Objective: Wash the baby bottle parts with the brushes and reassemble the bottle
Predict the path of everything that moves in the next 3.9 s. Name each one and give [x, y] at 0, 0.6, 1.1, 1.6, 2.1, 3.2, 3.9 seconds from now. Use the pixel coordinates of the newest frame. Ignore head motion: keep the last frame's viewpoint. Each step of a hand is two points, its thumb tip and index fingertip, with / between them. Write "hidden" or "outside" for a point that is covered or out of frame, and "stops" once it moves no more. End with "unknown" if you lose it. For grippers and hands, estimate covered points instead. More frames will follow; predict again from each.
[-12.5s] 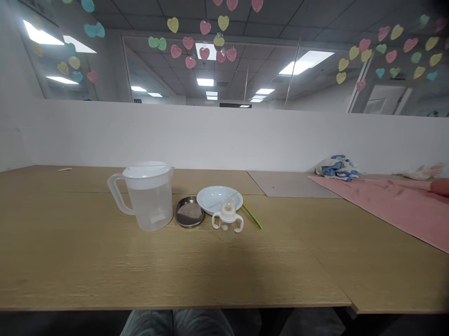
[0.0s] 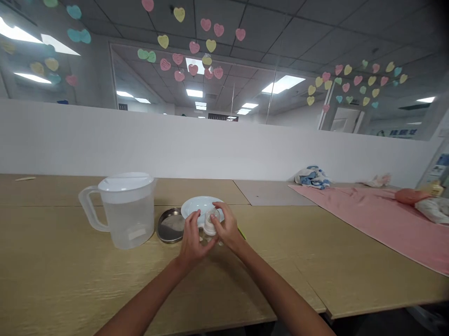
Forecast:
clear bottle cap: [213, 216] [213, 217] [212, 218] [227, 204] [217, 212] hidden hidden
left hand: [214, 235]/[200, 210] [213, 237]/[208, 222] [212, 236]/[208, 224] [212, 237]/[208, 221] [211, 237]/[206, 221] [211, 237]/[206, 222] [209, 236]/[207, 226]
right hand: [212, 216]/[212, 206] [207, 221]/[210, 207] [207, 222]/[212, 206] [223, 208]/[230, 197] [215, 218]/[216, 204] [220, 212]/[215, 216] [205, 229]/[207, 220]

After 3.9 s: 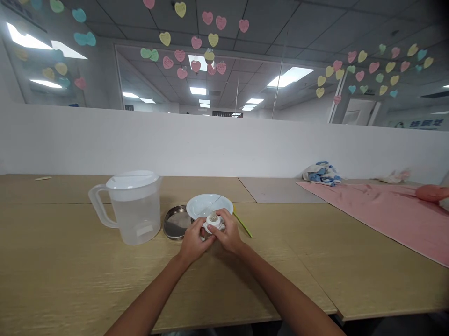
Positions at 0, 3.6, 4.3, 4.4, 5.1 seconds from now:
baby bottle body with handles: [211, 233] [217, 247] [217, 247] [217, 247] [217, 242]
white screw collar ring: [213, 222] [218, 232] stops
clear silicone nipple: [213, 216] [219, 225] stops

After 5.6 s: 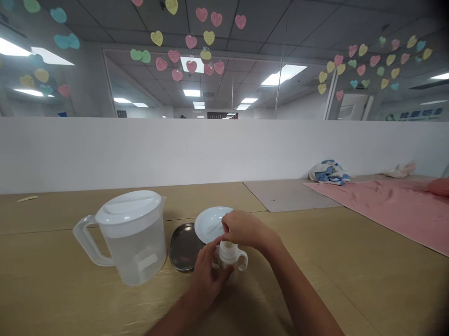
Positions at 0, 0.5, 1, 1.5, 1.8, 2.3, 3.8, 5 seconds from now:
white screw collar ring: [229, 250] [227, 230] [238, 195] [236, 196] [236, 195] [240, 194] [237, 201] [222, 202]
clear silicone nipple: [228, 242] [228, 222] [240, 188] [238, 189] [239, 187] [245, 187] [240, 194] [225, 198]
thin bottle straw with weighted end: hidden hidden [237, 217] [231, 220] [227, 219] [227, 211] hidden hidden
left hand: [228, 265]/[220, 238] [227, 257]/[219, 234] [231, 206]/[235, 209] [230, 209]/[233, 214] [228, 206]/[229, 212] [227, 207]/[230, 213] [227, 214]/[222, 199] [228, 208]/[229, 193]
right hand: [226, 238]/[227, 235] [236, 216]/[228, 220] [245, 181]/[241, 177] [244, 183]/[240, 180] [245, 182]/[243, 180] [249, 181]/[246, 179] [240, 186]/[237, 186] [226, 193]/[220, 197]

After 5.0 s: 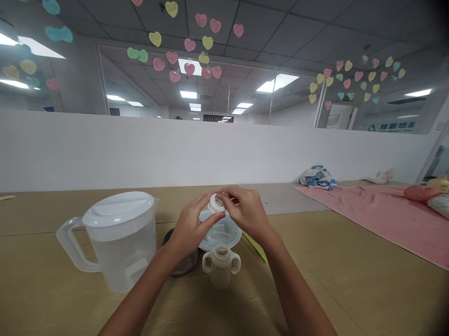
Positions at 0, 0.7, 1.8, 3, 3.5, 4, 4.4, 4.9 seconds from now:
white screw collar ring: [216, 204] [216, 204] [208, 203] [212, 209] [211, 201] [209, 236] stops
clear silicone nipple: [220, 201] [220, 201] [218, 198] [221, 204] [231, 188] [223, 231] [223, 239] [223, 239]
left hand: [224, 210]/[225, 196] [223, 212]/[224, 195] [216, 212]/[218, 190] [219, 220]/[220, 197] [213, 213]/[214, 188] [214, 240]/[211, 231] [153, 241]/[159, 228] [78, 226]/[81, 229]
right hand: [221, 196]/[215, 199] [224, 196]/[215, 197] [216, 206]/[210, 196] [221, 203]/[218, 201] [234, 185]/[229, 188] [223, 234]/[224, 229] [248, 248]/[244, 247] [261, 286]/[254, 283]

